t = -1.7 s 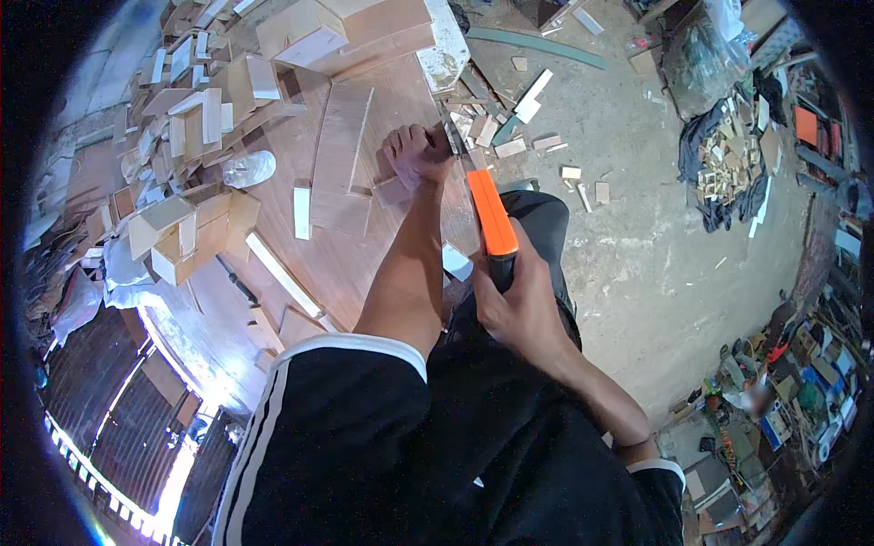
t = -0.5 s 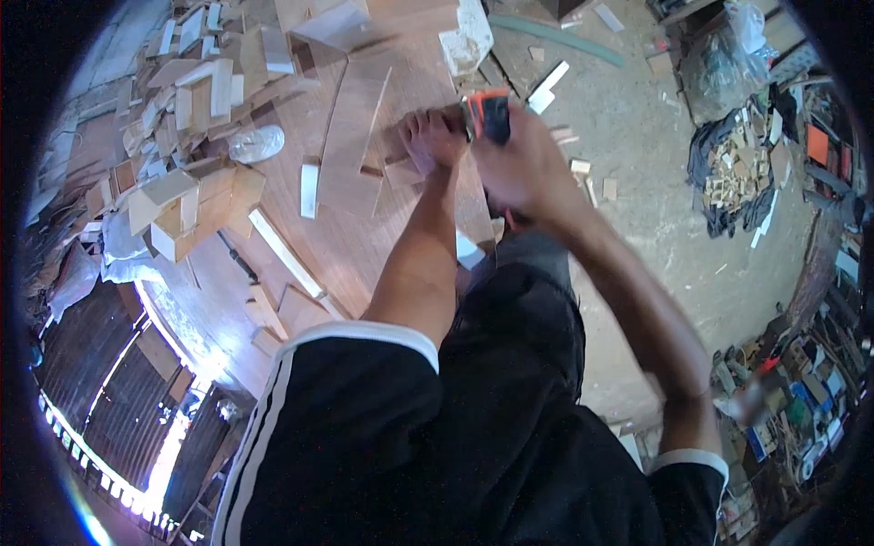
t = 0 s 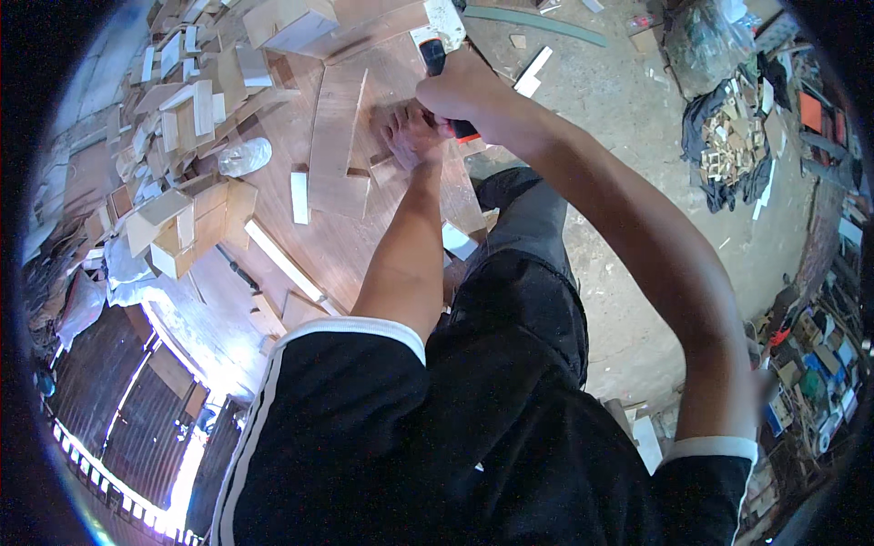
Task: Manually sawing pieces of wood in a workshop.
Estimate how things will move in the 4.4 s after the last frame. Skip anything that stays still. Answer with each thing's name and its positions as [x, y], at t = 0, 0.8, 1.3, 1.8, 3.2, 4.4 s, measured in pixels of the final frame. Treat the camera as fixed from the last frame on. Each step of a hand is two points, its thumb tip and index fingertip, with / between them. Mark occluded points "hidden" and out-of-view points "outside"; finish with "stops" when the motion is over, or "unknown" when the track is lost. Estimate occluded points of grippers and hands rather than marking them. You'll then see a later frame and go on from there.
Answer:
notched wooden board with one white face: [407, 117] [388, 127] [402, 113] [406, 108] [416, 110] [416, 115]
right hand: [412, 95]/[424, 102] [428, 98]/[432, 107] [423, 102]/[430, 107] [432, 91]/[437, 99] [437, 83]/[444, 89] [439, 111]/[440, 106]

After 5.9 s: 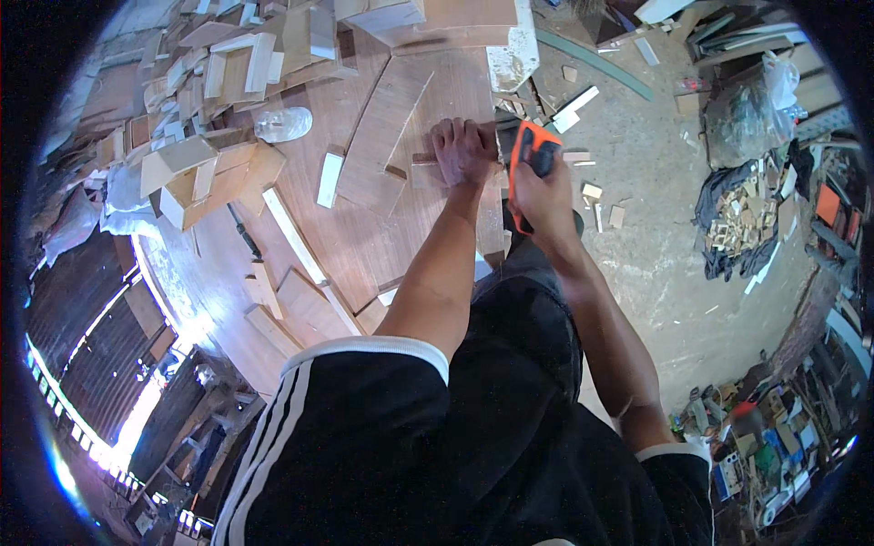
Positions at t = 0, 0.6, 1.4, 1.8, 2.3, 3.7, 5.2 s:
hand saw with orange and black handle: [523, 153] [530, 163] [525, 150] [523, 139] [516, 147] [532, 144] [588, 257]
notched wooden board with one white face: [472, 138] [476, 137] [474, 135] [466, 136] [466, 136] [476, 133] [463, 166]
left hand: [482, 135]/[472, 134] [481, 132]/[470, 131] [478, 130]/[469, 132] [474, 131]/[465, 128] [474, 130]/[467, 131] [479, 130]/[468, 129] [463, 127]/[456, 131]
right hand: [514, 162]/[519, 157] [521, 174]/[522, 168] [511, 157]/[516, 154] [518, 122]/[529, 125] [502, 156]/[505, 153] [512, 158]/[517, 155] [578, 325]/[583, 297]

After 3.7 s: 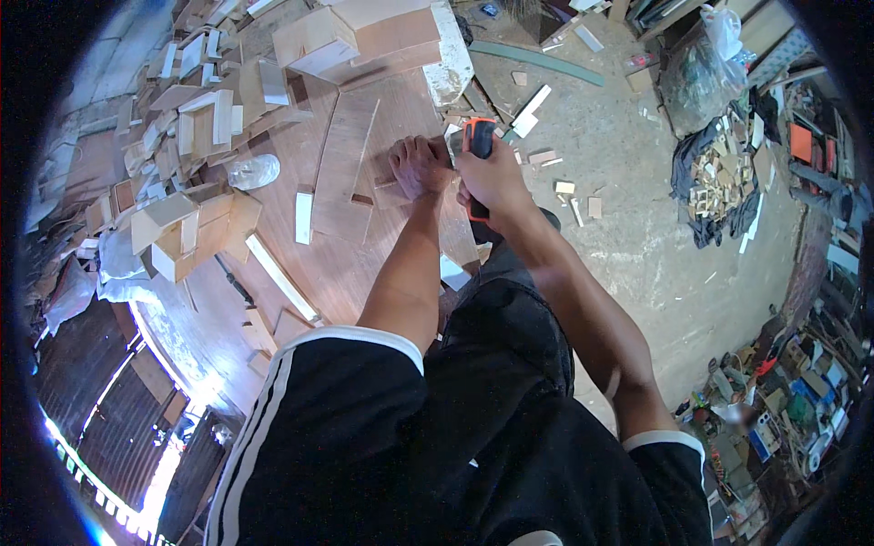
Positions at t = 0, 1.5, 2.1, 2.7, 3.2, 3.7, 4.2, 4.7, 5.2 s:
hand saw with orange and black handle: [474, 145] [547, 237] [502, 235] [473, 216] [455, 128] [434, 145] [462, 145] [391, 153] [474, 131]
notched wooden board with one white face: [432, 150] [426, 184] [424, 163] [424, 167] [401, 166] [400, 168] [413, 154] [356, 165] [415, 144]
left hand: [434, 147]/[424, 148] [418, 147]/[412, 152] [425, 151]/[418, 156] [429, 153]/[420, 155] [429, 156]/[420, 155] [431, 153]/[421, 152] [431, 154]/[420, 154] [417, 152]/[412, 151] [430, 148]/[421, 147]
right hand: [457, 162]/[463, 158] [554, 306]/[552, 277] [506, 319]/[502, 279] [465, 286]/[471, 248] [433, 136]/[435, 137] [426, 153]/[430, 161] [438, 154]/[439, 154] [420, 157]/[421, 154] [467, 127]/[472, 127]

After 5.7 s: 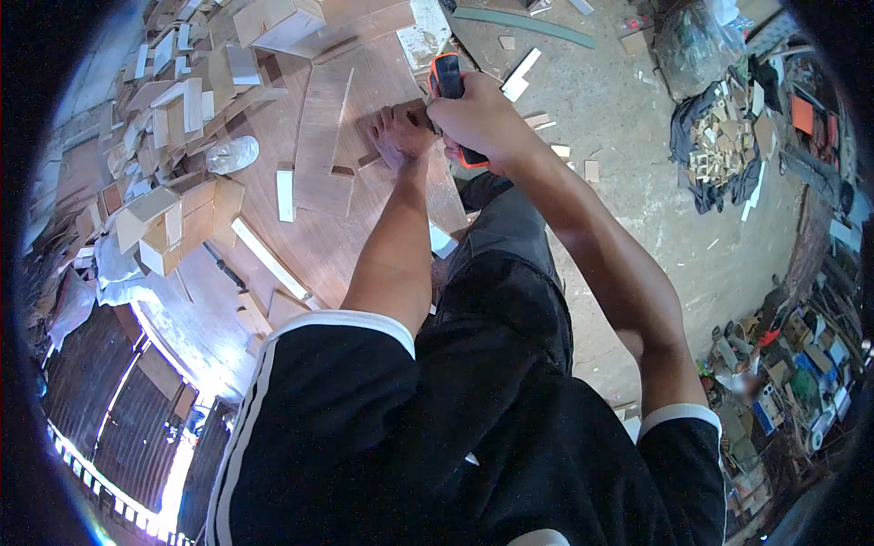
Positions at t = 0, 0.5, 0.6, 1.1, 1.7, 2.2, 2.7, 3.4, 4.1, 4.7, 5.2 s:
hand saw with orange and black handle: [447, 101] [448, 96] [445, 97] [451, 105] [443, 110] [456, 107] [446, 112] [450, 108] [451, 105] [453, 116] [454, 119]
right hand: [431, 107]/[433, 102] [433, 102]/[438, 98] [434, 102]/[441, 99] [430, 115]/[436, 111] [435, 118]/[443, 113] [440, 112]/[446, 109] [433, 121]/[440, 116] [437, 121]/[446, 117] [436, 112]/[446, 107] [438, 126]/[448, 120] [448, 135]/[455, 134]

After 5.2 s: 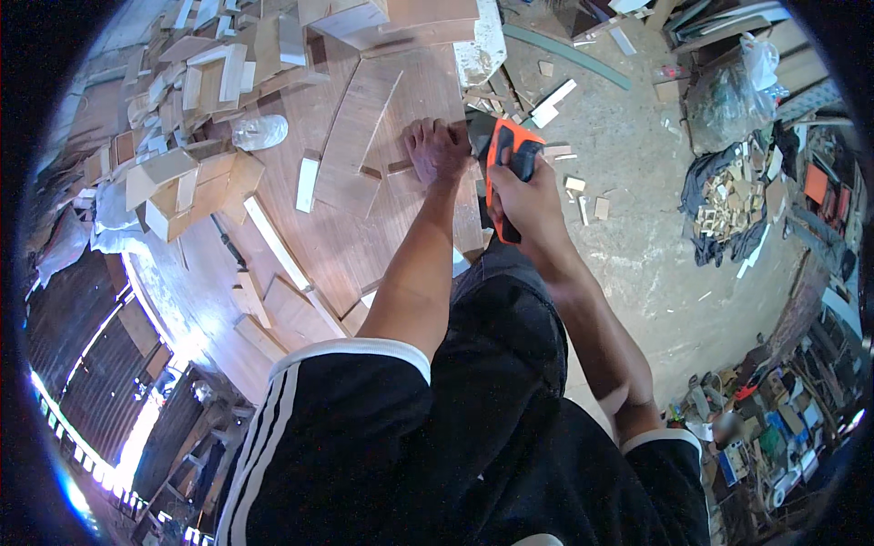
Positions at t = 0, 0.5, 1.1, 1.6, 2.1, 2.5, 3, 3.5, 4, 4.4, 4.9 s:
hand saw with orange and black handle: [500, 150] [497, 154] [567, 159] [606, 220] [603, 243] [598, 292] [598, 370] [593, 384] [596, 347] [615, 297] [598, 212]
notched wooden board with one white face: [445, 134] [437, 136] [462, 165] [440, 149] [449, 175] [505, 241] [518, 399] [533, 388] [539, 355] [543, 306] [469, 182]
left hand: [452, 127]/[443, 128] [447, 130]/[436, 129] [443, 125]/[435, 129] [430, 127]/[420, 122] [452, 185]/[441, 172] [502, 257]/[491, 228] [521, 401]/[521, 414] [532, 399]/[529, 402] [537, 380]/[549, 383] [518, 302]/[544, 293] [476, 201]/[475, 165]
right hand: [491, 165]/[498, 166] [479, 165]/[486, 162] [556, 181]/[564, 183] [595, 246]/[600, 244] [590, 272]/[597, 267] [591, 315]/[597, 306] [595, 398]/[593, 369] [572, 411]/[587, 386] [580, 377]/[587, 351] [605, 314]/[607, 306] [581, 232]/[587, 224]

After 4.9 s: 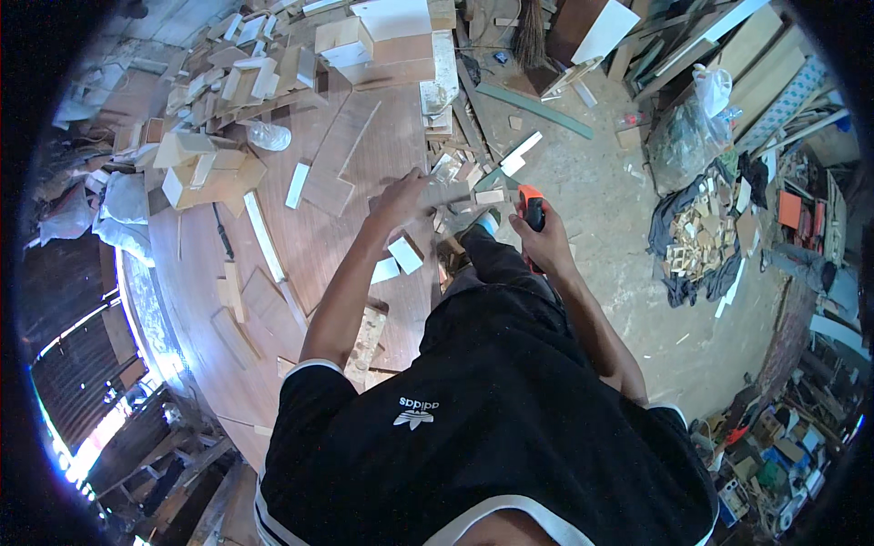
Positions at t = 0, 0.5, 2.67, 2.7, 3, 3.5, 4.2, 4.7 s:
hand saw with orange and black handle: [527, 201] [482, 162] [414, 136] [421, 132] [452, 139] [454, 150] [452, 155] [448, 129]
notched wooden board with one white face: [429, 195] [418, 181] [421, 182] [421, 179] [416, 157] [416, 166] [414, 169] [412, 156]
left hand: [434, 211]/[435, 182] [419, 180]/[419, 156] [427, 163]/[409, 137] [428, 162]/[409, 137] [423, 156]/[412, 146] [418, 162]/[412, 151] [421, 165]/[413, 150] [425, 158]/[408, 145]
right hand: [512, 216]/[520, 214] [478, 186]/[487, 179] [402, 120]/[406, 121] [405, 119]/[410, 119] [438, 130]/[443, 132] [449, 163]/[455, 163] [442, 167]/[449, 164] [433, 117]/[437, 119]

